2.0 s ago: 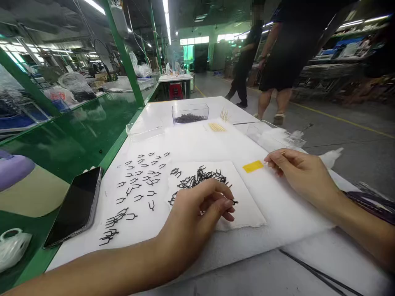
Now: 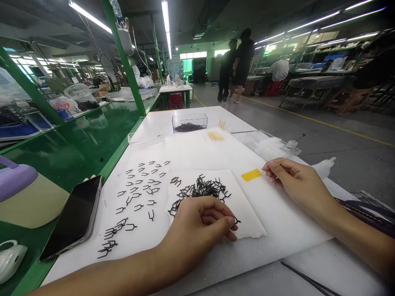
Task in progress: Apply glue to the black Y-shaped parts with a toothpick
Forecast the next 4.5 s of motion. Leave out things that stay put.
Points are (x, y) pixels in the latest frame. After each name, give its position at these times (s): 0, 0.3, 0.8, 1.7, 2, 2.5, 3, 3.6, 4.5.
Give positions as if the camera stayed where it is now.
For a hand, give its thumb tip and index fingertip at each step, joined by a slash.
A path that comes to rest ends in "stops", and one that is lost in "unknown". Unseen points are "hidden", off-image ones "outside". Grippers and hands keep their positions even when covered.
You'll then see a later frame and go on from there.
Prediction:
wooden toothpick: (270, 168) (270, 168) (262, 188) (245, 209) (244, 208) (244, 208) (274, 171) (269, 169) (263, 185)
black Y-shaped part: (237, 221) (236, 220) (230, 214) (232, 217) (232, 217) (232, 217) (232, 215) (236, 216) (233, 212)
left hand: (236, 222)/(235, 224) (236, 220)/(232, 224) (232, 215)/(225, 216) (232, 219)/(227, 219) (233, 219)/(228, 220) (232, 218)/(227, 218) (233, 218)/(228, 218) (236, 221)/(234, 218) (230, 218)/(232, 220)
right hand: (263, 158)/(264, 172) (262, 159)/(263, 172) (268, 173)/(255, 189) (254, 197)/(247, 212) (252, 197)/(246, 212) (250, 194)/(245, 211) (273, 163)/(269, 177) (267, 164)/(265, 173) (270, 170)/(262, 185)

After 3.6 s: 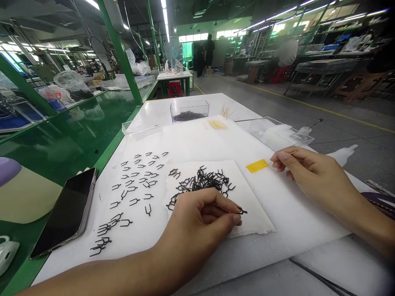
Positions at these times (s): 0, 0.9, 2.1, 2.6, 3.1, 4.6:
wooden toothpick: (279, 159) (275, 176) (256, 201) (255, 201) (255, 201) (265, 190)
black Y-shaped part: (243, 211) (239, 207) (240, 207) (240, 207) (239, 207) (161, 173)
left hand: (242, 217)/(240, 214) (236, 214)/(238, 216) (238, 213)/(241, 214) (234, 213)/(242, 213) (234, 213)/(240, 213) (164, 172)/(164, 172)
right hand: (277, 153)/(273, 163) (286, 159)/(273, 177) (268, 187)/(259, 205) (270, 188)/(260, 205) (268, 185)/(258, 201) (282, 172)/(264, 189)

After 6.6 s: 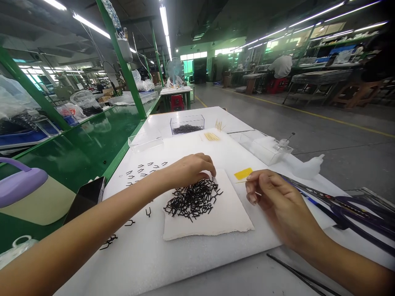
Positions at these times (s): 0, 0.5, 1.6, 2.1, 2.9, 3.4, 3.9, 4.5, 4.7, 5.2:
wooden toothpick: (246, 181) (246, 180) (228, 192) (223, 199) (226, 205) (225, 201) hidden hidden hidden (231, 191)
black Y-shaped part: hidden (211, 179) (224, 204) (225, 210) (226, 214) (226, 211) (231, 214) (229, 210) (229, 210) (224, 204)
left hand: (208, 176)/(215, 180) (208, 178)/(214, 183) (224, 202)/(230, 204) (226, 208)/(228, 209) (223, 207)/(230, 217) (225, 207)/(230, 213) (225, 213)/(232, 219) (219, 206)/(227, 219) (219, 207)/(227, 219) (222, 205)/(220, 205)
right hand: (256, 171)/(249, 182) (257, 171)/(249, 182) (230, 197)/(225, 200) (224, 209)/(220, 212) (223, 207)/(220, 209) (226, 212)/(225, 216) (225, 208)/(229, 221) (227, 210)/(231, 224) (226, 211)/(229, 223) (234, 198)/(231, 203)

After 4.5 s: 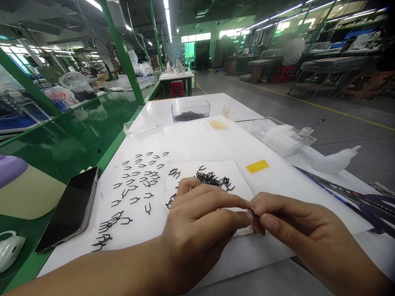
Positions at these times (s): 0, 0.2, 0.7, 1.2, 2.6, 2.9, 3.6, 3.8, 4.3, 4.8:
wooden toothpick: hidden hidden (250, 188) (253, 185) (288, 155) (264, 191) (258, 196) (257, 197) (256, 197) (283, 163)
black Y-shaped part: (253, 214) (253, 215) (245, 205) (240, 203) (234, 200) (234, 204) (235, 207) (235, 206) (235, 206) (238, 205)
left hand: (241, 210)/(253, 227) (240, 210)/(253, 227) (242, 206)/(241, 208) (243, 205)/(236, 208) (234, 204)/(234, 203) (236, 206)/(232, 208) (233, 209)/(234, 211) (233, 210)/(234, 212) (232, 210)/(233, 211) (235, 201)/(235, 208)
right hand: (249, 214)/(255, 231) (248, 215)/(251, 230) (254, 196)/(249, 203) (253, 192)/(250, 196) (280, 146)/(279, 158) (261, 182)/(251, 199) (258, 189)/(249, 199) (258, 188)/(247, 200) (258, 188)/(248, 200) (284, 155)/(277, 168)

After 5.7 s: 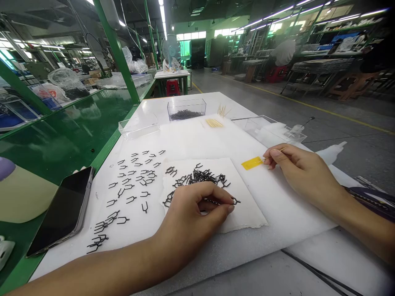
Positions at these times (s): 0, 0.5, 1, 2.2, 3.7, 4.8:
wooden toothpick: (270, 158) (279, 152) (271, 157) (252, 188) (255, 181) (260, 178)
black Y-shaped part: (236, 201) (232, 198) (232, 197) (230, 196) hidden hidden
left hand: (229, 206)/(234, 208) (225, 203)/(231, 204) (225, 201)/(231, 203) (223, 202)/(231, 203) (170, 170)/(170, 175) (180, 175)/(181, 182)
right hand: (269, 150)/(266, 161) (276, 145)/(270, 156) (267, 152)/(264, 162) (254, 179)/(246, 191) (263, 170)/(252, 179) (269, 166)/(255, 178)

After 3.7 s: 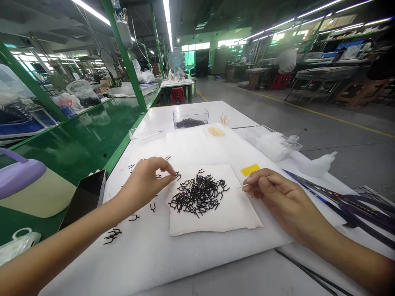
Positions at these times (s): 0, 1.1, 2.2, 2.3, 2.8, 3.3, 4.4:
wooden toothpick: (249, 185) (253, 183) (252, 184) (252, 182) (240, 180) (234, 182) (232, 201)
black Y-shaped part: hidden hidden (181, 173) (191, 174) (234, 204) (231, 204) (232, 210)
left hand: (175, 174)/(175, 179) (184, 179)/(184, 185) (184, 172)/(184, 183) (190, 172)/(195, 176) (235, 204)/(235, 201) (240, 198)/(236, 199) (245, 201)/(231, 205)
right hand: (255, 175)/(246, 184) (260, 172)/(249, 183) (261, 172)/(249, 181) (261, 172)/(250, 182) (248, 185)/(240, 188) (236, 196)/(228, 188) (232, 213)/(228, 218)

